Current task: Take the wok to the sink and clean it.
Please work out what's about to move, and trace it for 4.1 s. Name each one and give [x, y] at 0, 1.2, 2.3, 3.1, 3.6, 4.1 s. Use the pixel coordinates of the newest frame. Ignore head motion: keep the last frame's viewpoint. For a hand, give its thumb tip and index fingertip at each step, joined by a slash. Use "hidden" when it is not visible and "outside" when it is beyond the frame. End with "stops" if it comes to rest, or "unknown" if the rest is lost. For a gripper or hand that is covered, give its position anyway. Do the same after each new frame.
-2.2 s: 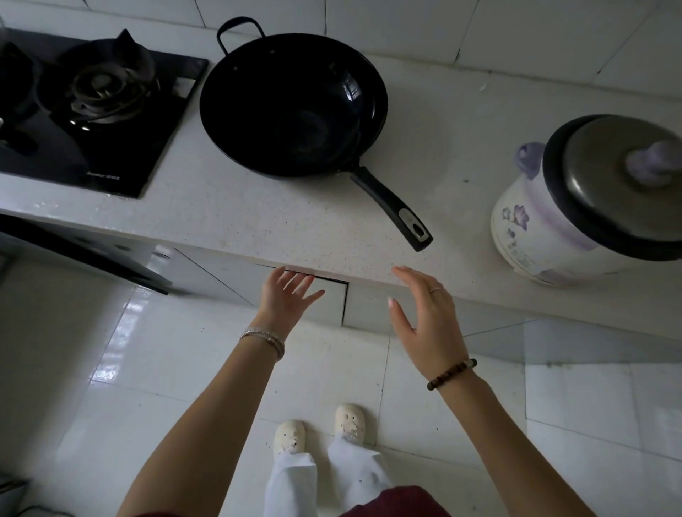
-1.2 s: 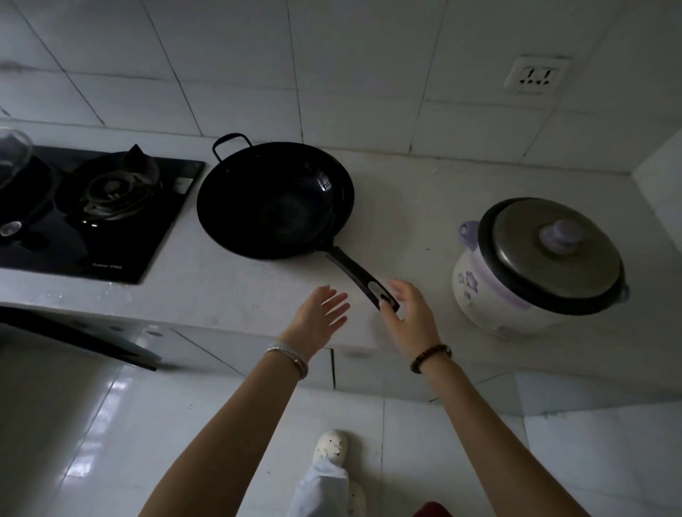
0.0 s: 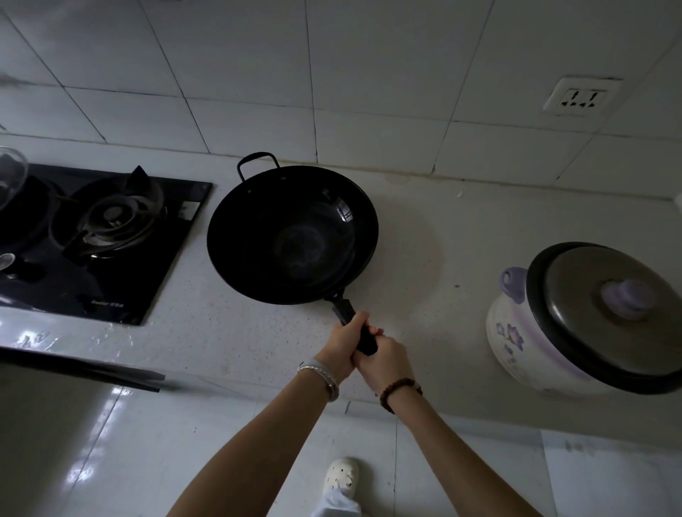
black wok with long handle: [293, 236] outside outside outside outside outside
left hand: [372, 318]/[369, 324] [126, 472]/[114, 500] outside outside outside outside
right hand: [353, 344]/[357, 352] outside outside outside outside outside

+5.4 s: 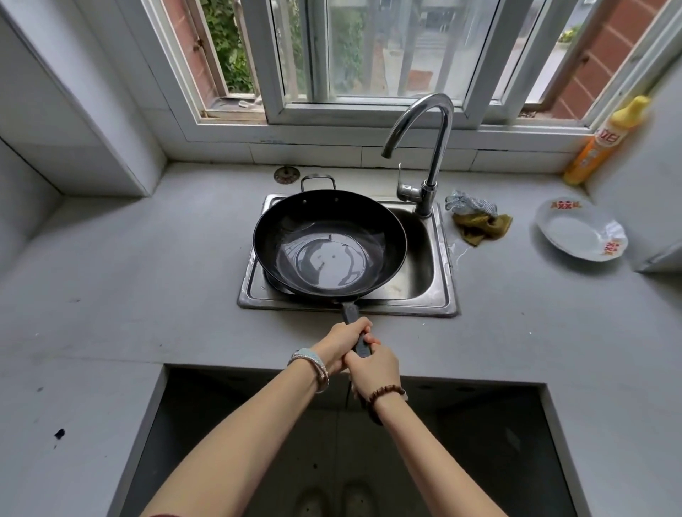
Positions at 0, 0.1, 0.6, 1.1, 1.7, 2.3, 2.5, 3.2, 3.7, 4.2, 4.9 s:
left hand: [372, 329]/[367, 331] [373, 329]/[368, 331] [376, 323]/[378, 331] [360, 324]/[366, 332] [295, 338]/[302, 317] outside outside unknown
right hand: [346, 353]/[354, 343] [348, 354]/[357, 343] [354, 358]/[355, 363] [342, 355]/[356, 344] [405, 375]/[440, 338] outside unknown

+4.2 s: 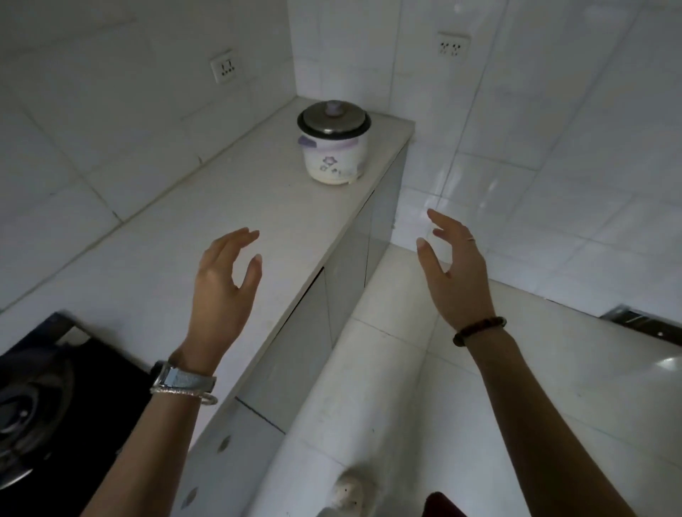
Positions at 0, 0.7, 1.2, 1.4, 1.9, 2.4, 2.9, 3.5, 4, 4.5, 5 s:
white and purple rice cooker with steel lid: [334, 143] [334, 143] [334, 143] [334, 143] [334, 143] [334, 137] [333, 138] [315, 142] [305, 215] [334, 362] outside
left hand: [255, 258]/[254, 236] [335, 152]/[333, 137] [324, 127]/[319, 117] [313, 125]/[307, 120] [294, 141]/[292, 145] [297, 143]/[300, 149] [299, 142]/[305, 148] [293, 157]/[301, 161] [313, 250]/[323, 251] [409, 449]/[414, 429] outside
right hand: [422, 241]/[429, 211] [455, 130]/[458, 112] [422, 100]/[420, 87] [403, 92]/[401, 83] [372, 93]/[369, 97] [361, 112]/[361, 119] [359, 114]/[361, 120] [328, 110]/[329, 116] [293, 166]/[296, 170] [282, 288]/[285, 293] [237, 504]/[248, 502]

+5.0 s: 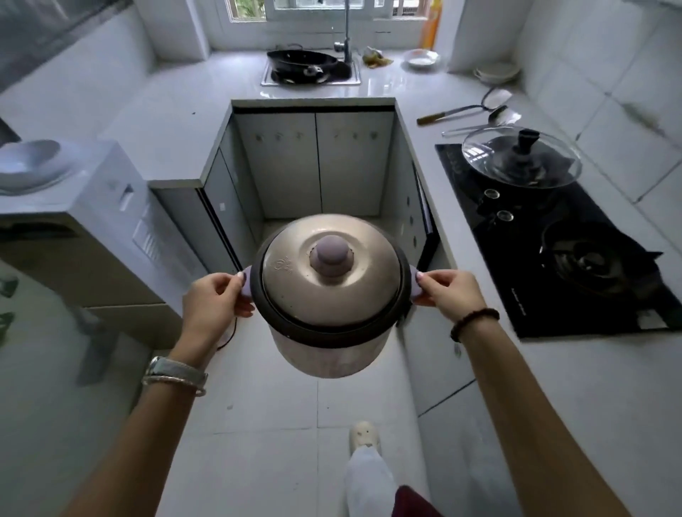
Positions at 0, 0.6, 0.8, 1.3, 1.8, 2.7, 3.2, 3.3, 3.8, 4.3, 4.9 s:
white and purple rice cooker with steel lid: [330, 293] [301, 206] [293, 189] [261, 142] [248, 113] [199, 85] [175, 69] [171, 70] [158, 92] [157, 106] [157, 113]
left hand: [242, 274]/[249, 287] [228, 175]/[237, 181] [224, 157]/[231, 165] [191, 106]/[197, 117] [186, 71]/[193, 81] [148, 39]/[158, 49] [126, 24]/[137, 33] [123, 25]/[133, 34] [112, 46]/[124, 54] [111, 60]/[122, 68] [115, 62]/[123, 69]
right hand: [418, 277]/[413, 283] [368, 169]/[366, 172] [353, 150]/[350, 151] [304, 99]/[301, 102] [282, 65]/[281, 68] [225, 31]/[223, 31] [198, 17]/[197, 19] [194, 16]/[194, 21] [174, 35]/[177, 42] [171, 43]/[173, 51] [172, 40]/[174, 48]

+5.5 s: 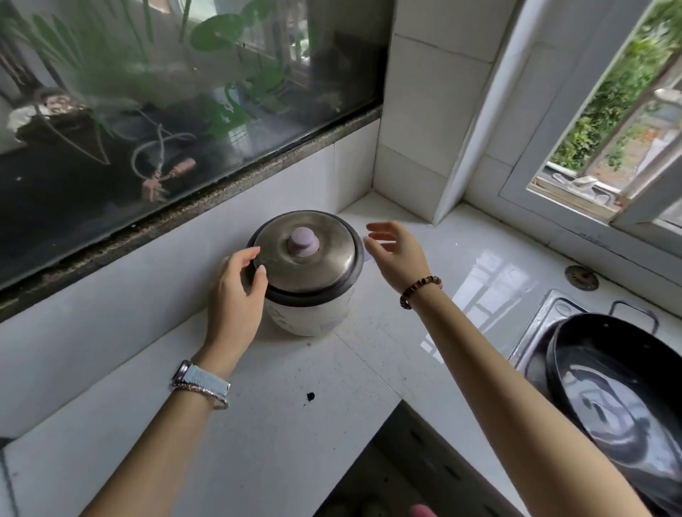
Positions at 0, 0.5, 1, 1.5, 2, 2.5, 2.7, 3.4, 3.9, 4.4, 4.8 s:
black wok with long handle: [623, 400] [623, 400] [623, 400] [623, 400] [623, 400] [623, 400] [623, 400] [623, 400] [623, 400] [623, 409] [631, 416]
left hand: [258, 268]/[257, 250] [426, 303]/[435, 285] [615, 386]/[621, 364] outside outside outside outside outside [645, 487]/[664, 503] outside outside
right hand: [366, 235]/[370, 228] [583, 368]/[590, 351] outside outside outside outside outside outside outside outside outside

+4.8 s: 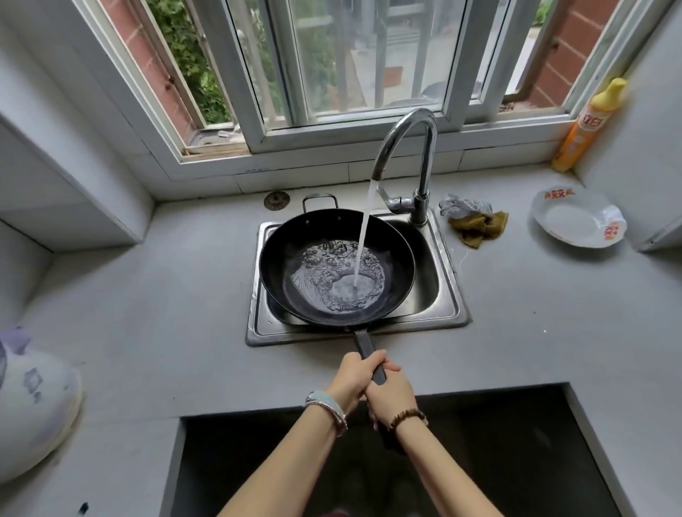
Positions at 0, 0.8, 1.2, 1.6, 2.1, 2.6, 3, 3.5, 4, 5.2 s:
black wok with long handle: [337, 269] [358, 281] [359, 286] stops
left hand: [386, 353]/[389, 363] [406, 372]/[406, 386] [409, 388]/[404, 401] [416, 422]/[413, 439] [412, 378]/[409, 397] [418, 410]/[417, 428] [414, 402]/[413, 422] [409, 384]/[406, 402] [412, 411]/[409, 427] [409, 391]/[405, 408]
right hand: [367, 376]/[367, 378] [378, 404]/[380, 400] [378, 425]/[378, 418] [383, 453]/[378, 446] [380, 419]/[376, 419] [387, 453]/[380, 444] [381, 445]/[374, 437] [377, 425]/[373, 427] [376, 451]/[370, 444] [373, 433]/[369, 435]

